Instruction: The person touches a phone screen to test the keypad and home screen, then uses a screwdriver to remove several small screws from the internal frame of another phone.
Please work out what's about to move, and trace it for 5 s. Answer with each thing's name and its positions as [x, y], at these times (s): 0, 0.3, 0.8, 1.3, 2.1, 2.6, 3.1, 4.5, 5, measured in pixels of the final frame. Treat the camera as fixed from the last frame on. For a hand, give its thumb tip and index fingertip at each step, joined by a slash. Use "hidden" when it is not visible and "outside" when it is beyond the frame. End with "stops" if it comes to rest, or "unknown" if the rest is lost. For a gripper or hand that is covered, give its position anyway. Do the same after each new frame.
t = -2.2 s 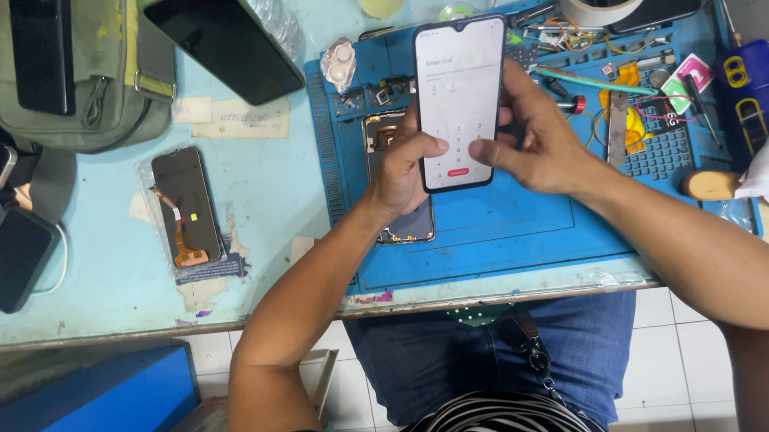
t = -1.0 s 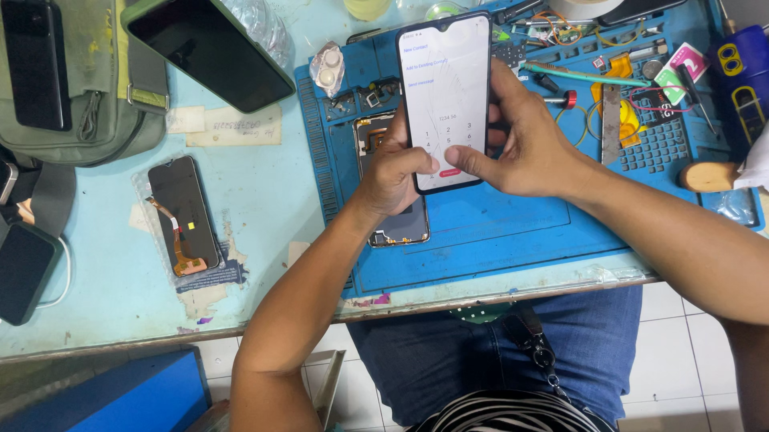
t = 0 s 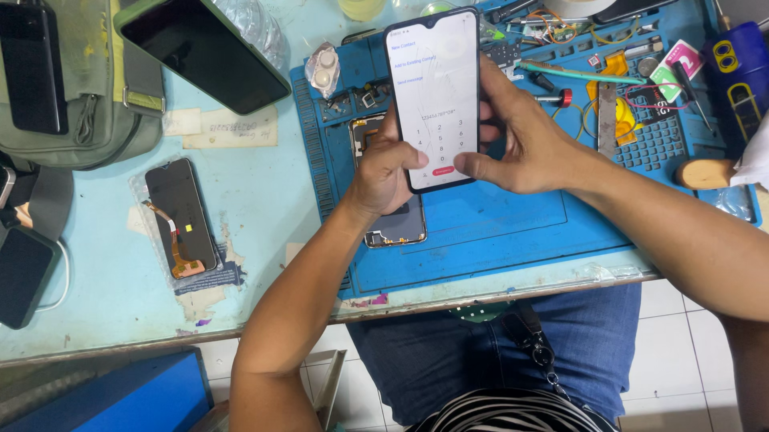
left hand: [414, 165]/[462, 82] [429, 157]/[441, 77] [423, 167]/[453, 77] [420, 171]/[455, 78] [413, 165]/[459, 84] [354, 90]/[461, 92] [396, 110]/[463, 94] [420, 155]/[435, 95] [417, 171]/[461, 91]
right hand: [461, 165]/[457, 44] [449, 138]/[453, 71] [463, 147]/[451, 57] [466, 153]/[454, 59] [464, 169]/[450, 47] [455, 176]/[446, 54] [457, 176]/[446, 51] [443, 152]/[442, 70] [451, 162]/[454, 54]

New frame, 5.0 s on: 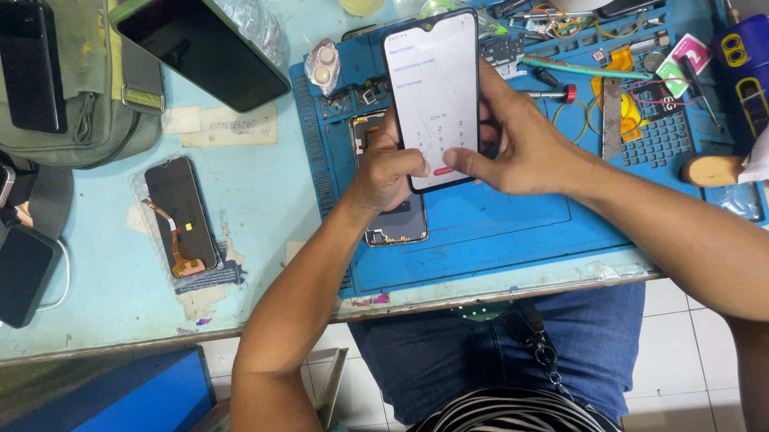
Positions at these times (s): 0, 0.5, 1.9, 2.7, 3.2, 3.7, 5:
left hand: [419, 169]/[464, 87] [415, 172]/[461, 88] [426, 166]/[457, 83] [427, 167]/[463, 84] [419, 154]/[463, 73] [413, 150]/[459, 72] [411, 136]/[455, 85]
right hand: [454, 159]/[456, 49] [468, 163]/[459, 45] [449, 151]/[449, 82] [455, 168]/[444, 59] [464, 162]/[443, 65] [460, 169]/[439, 79] [457, 175]/[430, 70]

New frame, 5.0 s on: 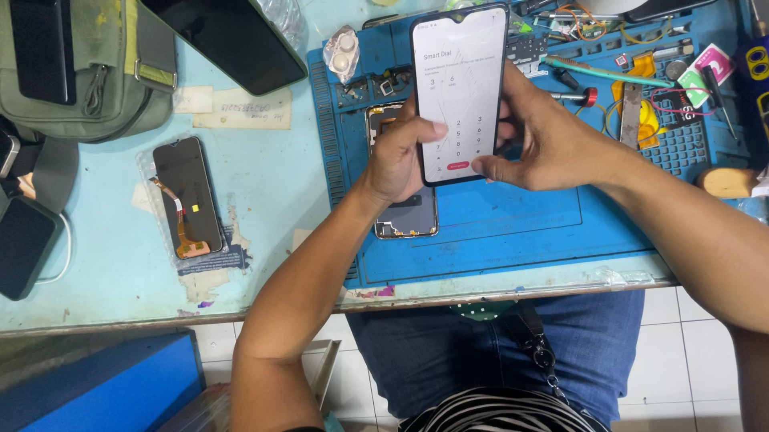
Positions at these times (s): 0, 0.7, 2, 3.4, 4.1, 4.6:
smartphone with open back: [459, 96] [452, 100] [498, 201] [490, 222] [490, 220] [493, 227]
left hand: [437, 129]/[483, 81] [395, 87]/[484, 82] [504, 263]/[472, 158] [443, 199]/[519, 193] [443, 185]/[499, 182] [453, 195]/[505, 180]
right hand: [477, 171]/[460, 64] [556, 107]/[566, 69] [476, 267]/[556, 194] [551, 230]/[577, 170] [518, 235]/[538, 222] [522, 222]/[537, 159]

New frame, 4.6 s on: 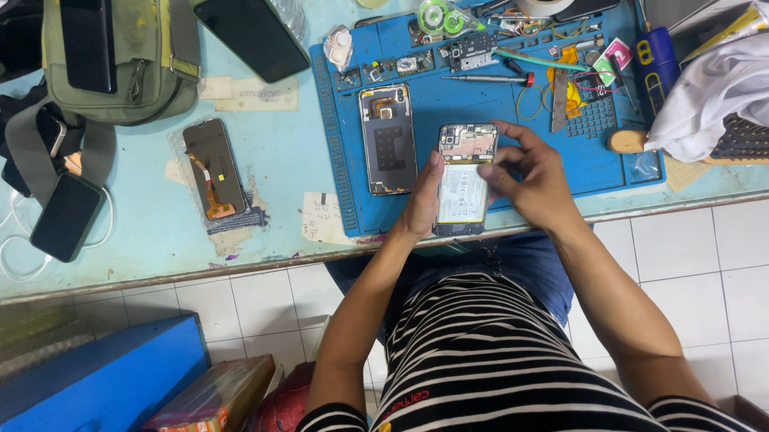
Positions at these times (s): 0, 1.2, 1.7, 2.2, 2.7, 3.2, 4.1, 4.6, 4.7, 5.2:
black motherboard cover plate: [472, 52] [472, 52] [472, 52] [472, 52] [472, 52] [472, 52] [473, 137] [471, 138] [468, 140] [469, 149]
left hand: [433, 155]/[471, 147] [452, 162]/[472, 148] [453, 162]/[472, 149] [453, 164]/[472, 147] [453, 163]/[472, 148] [451, 161]/[472, 145] [449, 159]/[473, 141] [447, 159]/[470, 148] [445, 158]/[468, 151] [449, 163]/[473, 155]
right hand: [482, 171]/[491, 127] [476, 158]/[490, 106] [480, 165]/[484, 117] [480, 161]/[483, 119] [479, 159]/[483, 120] [482, 154]/[482, 114] [483, 136]/[487, 118] [479, 139]/[487, 125] [476, 140]/[486, 126] [487, 139]/[486, 134]

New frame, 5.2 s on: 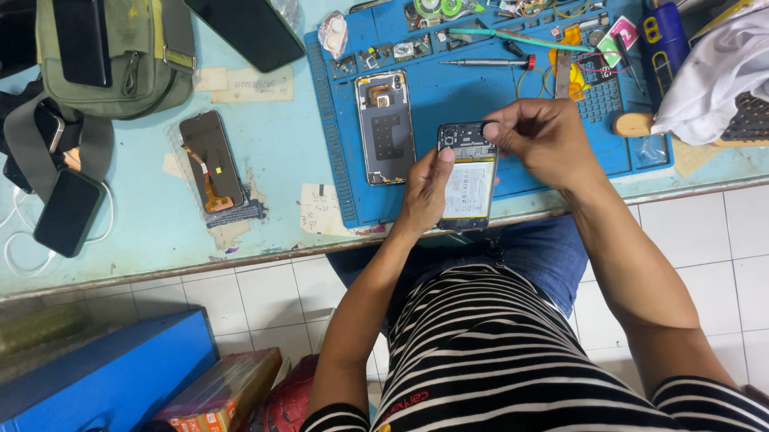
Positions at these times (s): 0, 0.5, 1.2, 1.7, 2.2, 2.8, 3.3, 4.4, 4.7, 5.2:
black motherboard cover plate: [466, 139] [469, 130] [451, 128] stops
silver screwdriver with red cap: [491, 62] [491, 62] [491, 62] [499, 66] [495, 57] [440, 52] [522, 104] [501, 145] [487, 145] [491, 98]
left hand: [447, 154]/[472, 145] [492, 193]/[479, 151] [508, 213]/[479, 153] [519, 220]/[476, 142] [523, 201]/[477, 132] [521, 194]/[477, 133] [478, 158]/[465, 142] [470, 158]/[466, 154] [469, 160]/[467, 151] [502, 178]/[476, 144]
right hand: [485, 128]/[485, 123] [488, 118]/[487, 117] [501, 104]/[503, 100] [529, 76]/[536, 67] [495, 55]/[509, 26] [439, 54]/[452, 9] [525, 97]/[554, 56] [498, 152]/[519, 125] [492, 155]/[498, 118] [493, 101]/[501, 54]

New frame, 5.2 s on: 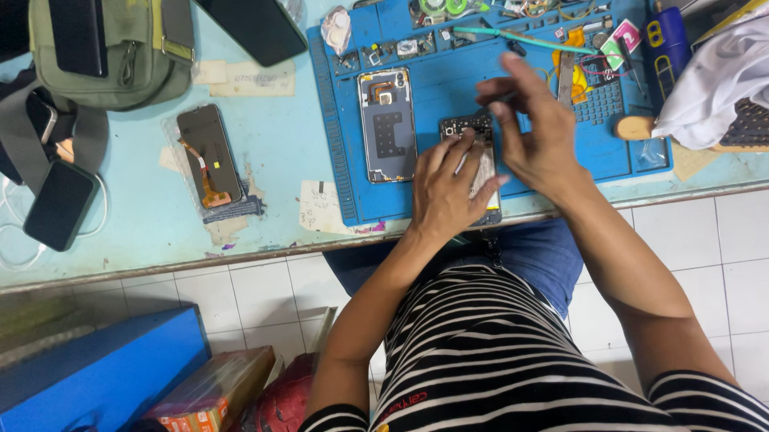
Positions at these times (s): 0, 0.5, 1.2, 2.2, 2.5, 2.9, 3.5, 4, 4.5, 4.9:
silver screwdriver with red cap: [499, 98] [462, 108] [447, 101] [445, 100] [455, 92] [506, 77] [479, 51] [502, 58] [544, 106] [527, 112]
left hand: [504, 179]/[479, 144] [509, 183]/[479, 148] [529, 214]/[479, 145] stops
right hand: [498, 102]/[509, 55] [461, 109]/[452, 71] [448, 114]/[434, 61] [443, 106]/[431, 73] [461, 99]/[451, 53] [506, 73]/[532, 25] [482, 43]/[505, 6] [506, 51]/[535, 13] [548, 98]/[577, 65] [533, 107]/[558, 68]

